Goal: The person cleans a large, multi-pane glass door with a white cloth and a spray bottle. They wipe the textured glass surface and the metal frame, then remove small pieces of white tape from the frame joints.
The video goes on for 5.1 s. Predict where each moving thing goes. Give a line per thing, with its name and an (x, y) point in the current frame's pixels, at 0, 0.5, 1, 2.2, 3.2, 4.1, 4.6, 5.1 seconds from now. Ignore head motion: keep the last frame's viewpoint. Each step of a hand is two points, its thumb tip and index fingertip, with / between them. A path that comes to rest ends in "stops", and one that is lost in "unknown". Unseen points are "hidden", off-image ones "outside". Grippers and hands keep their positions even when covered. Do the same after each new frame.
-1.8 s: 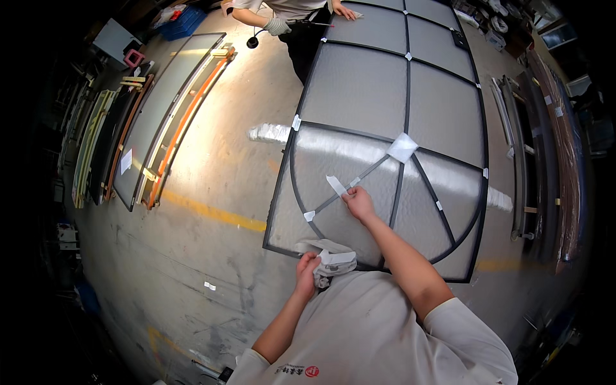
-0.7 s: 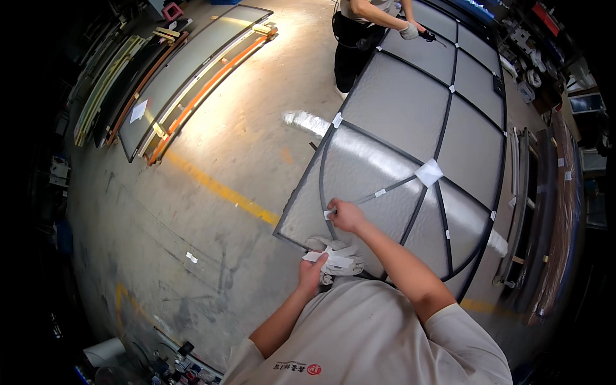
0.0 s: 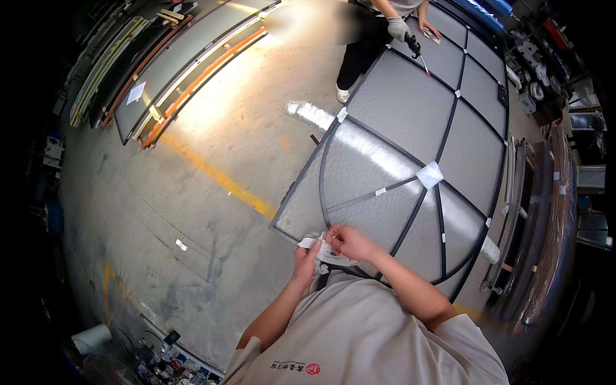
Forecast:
bundle of white foam and tape scraps: (316, 245) (329, 248) (327, 249) (344, 247) (336, 250) (352, 244) (344, 253) (346, 255)
large white foam square: (430, 175) (430, 175) (430, 175) (430, 175) (432, 172) (361, 244) hidden hidden
left hand: (319, 242)/(320, 241) (323, 245)/(321, 244) (323, 242)/(323, 242) (339, 242)/(339, 241) (333, 247)/(333, 246) (355, 242)/(355, 239) (343, 250)/(343, 245) (346, 252)/(346, 246)
right hand: (329, 239)/(330, 239) (375, 194)/(374, 200) (380, 189)/(378, 193) (430, 191)/(427, 186) (433, 180)/(431, 173) (371, 255)/(369, 252) (436, 236)/(440, 232) (435, 234)/(438, 234)

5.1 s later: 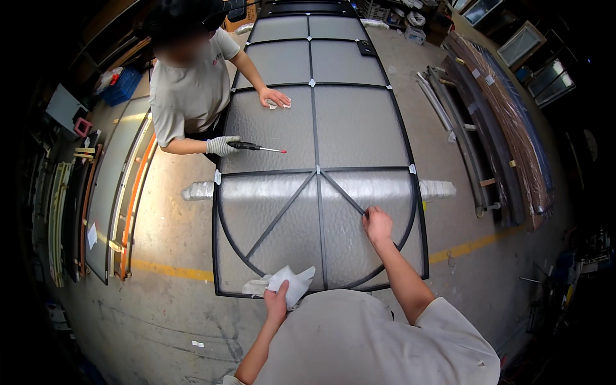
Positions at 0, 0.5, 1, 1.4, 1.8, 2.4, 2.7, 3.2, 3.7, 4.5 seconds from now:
small white tape piece: (366, 215) (365, 214) (367, 216) (367, 216) (380, 216) (297, 265) hidden hidden hidden hidden
right hand: (365, 217)/(368, 215) (363, 216)/(368, 216) (366, 214)/(371, 213) (366, 214)/(371, 216) (375, 215)/(376, 217) (309, 275)/(304, 265) (332, 198)/(331, 191) (324, 169)/(327, 165) stops

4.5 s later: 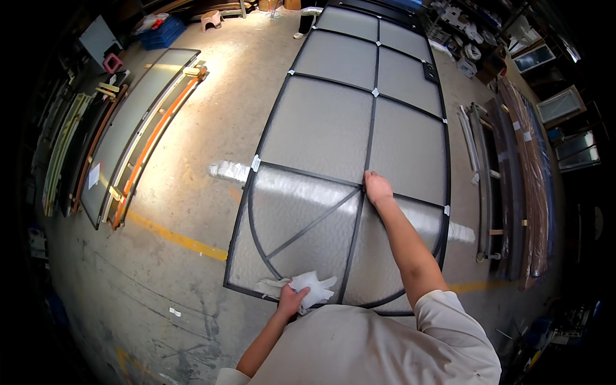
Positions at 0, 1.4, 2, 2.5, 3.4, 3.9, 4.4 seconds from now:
bundle of white foam and tape scraps: (312, 288) (313, 289) (313, 289) (311, 286) (255, 279) stops
small white tape piece: hidden hidden (365, 187) (367, 225) hidden hidden hidden
left hand: (310, 289)/(307, 282) (310, 288)/(307, 282) (310, 289)/(307, 283) (309, 286)/(308, 280) (251, 277)/(250, 272) (253, 280)/(251, 276) (253, 281)/(250, 278)
right hand: (369, 181)/(369, 179) (367, 182)/(370, 179) (368, 184)/(369, 183) (367, 228)/(369, 228) (276, 203)/(279, 197) (276, 157)/(272, 151) (279, 161)/(277, 159)

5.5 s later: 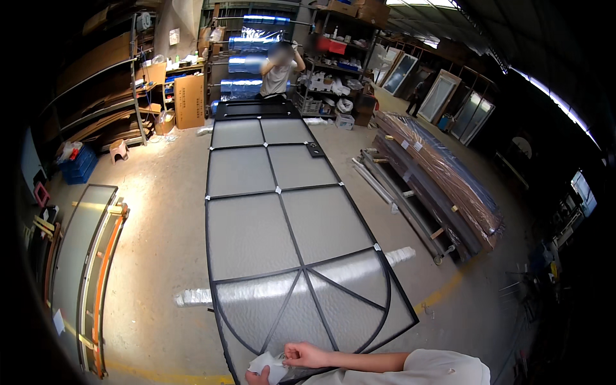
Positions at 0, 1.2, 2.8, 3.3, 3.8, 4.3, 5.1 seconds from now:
bundle of white foam and tape scraps: (268, 368) (379, 320) (382, 319) (397, 294) (415, 270) (411, 259) (405, 238)
small white tape piece: (377, 247) (377, 247) (377, 247) (377, 247) (376, 245) (371, 255) (363, 237)
left hand: (270, 369)/(267, 365) (383, 319)/(377, 317) (392, 300)/(386, 301) (399, 288)/(394, 292) (416, 268)/(411, 270) (411, 257)/(406, 260) (405, 238)/(401, 242)
right hand: (284, 361)/(292, 356) (402, 312)/(402, 309) (354, 257)/(352, 247) (354, 254)/(349, 252) (360, 251)/(352, 256) (356, 263)/(351, 266) (350, 249)/(349, 251)

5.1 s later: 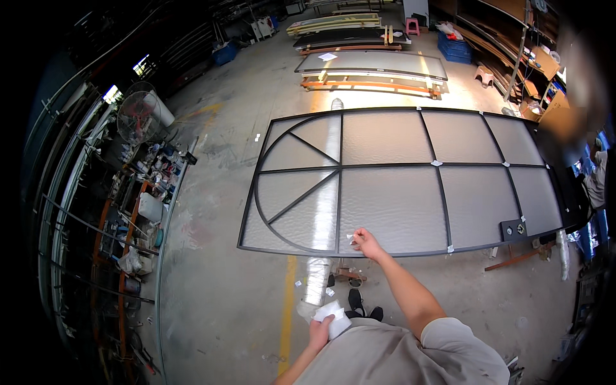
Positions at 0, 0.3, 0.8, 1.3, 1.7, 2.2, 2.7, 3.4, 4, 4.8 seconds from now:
bundle of white foam and tape scraps: (333, 319) (361, 281) (392, 279) (421, 263) (420, 249) (421, 245) (430, 247) (416, 249) stops
small white tape piece: (351, 238) (383, 259) hidden hidden hidden hidden hidden hidden hidden hidden
small white tape piece: (450, 249) (450, 249) (450, 249) (441, 254) (443, 253) (450, 250) (441, 228) hidden hidden hidden
white diamond tape piece: (436, 164) (436, 164) (436, 164) (436, 164) (436, 164) (436, 164) (436, 164) (436, 164) (432, 168) (429, 145)
left hand: (331, 316)/(332, 312) (359, 277)/(361, 274) (394, 273)/(395, 269) (421, 256)/(420, 254) (421, 241)/(420, 240) (422, 238)/(421, 237) (432, 239)/(429, 239) (416, 245)/(415, 245) stops
right hand: (353, 235)/(352, 236) (383, 261)/(385, 260) (418, 266)/(423, 257) (440, 254)/(442, 253) (442, 253)/(444, 252) (448, 256)/(450, 256) (440, 234)/(443, 235) (438, 173)/(440, 169) (432, 171)/(434, 172) (427, 154)/(428, 157)

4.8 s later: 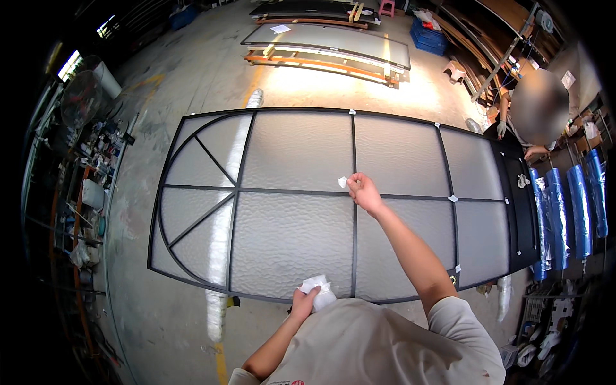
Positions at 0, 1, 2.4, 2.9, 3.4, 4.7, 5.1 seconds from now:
bundle of white foam and tape scraps: (319, 292) (326, 291) (374, 281) (391, 278) (384, 284) stops
small white tape piece: (457, 269) (457, 269) (454, 270) (419, 269) hidden hidden hidden
white diamond tape piece: (453, 198) (453, 198) (453, 198) (453, 198) (453, 198) (449, 202) (438, 228)
left hand: (319, 287)/(320, 284) (327, 288)/(331, 280) (376, 280)/(376, 273) (391, 276)/(392, 269) (391, 282)/(387, 274) (384, 284)/(379, 278) (385, 280)/(383, 274)
right hand: (346, 183)/(348, 185) (375, 283)/(377, 284) (454, 271)/(456, 270) (414, 279)/(418, 276) (406, 270)/(409, 262) (446, 203)/(445, 206) (432, 229)/(432, 231)

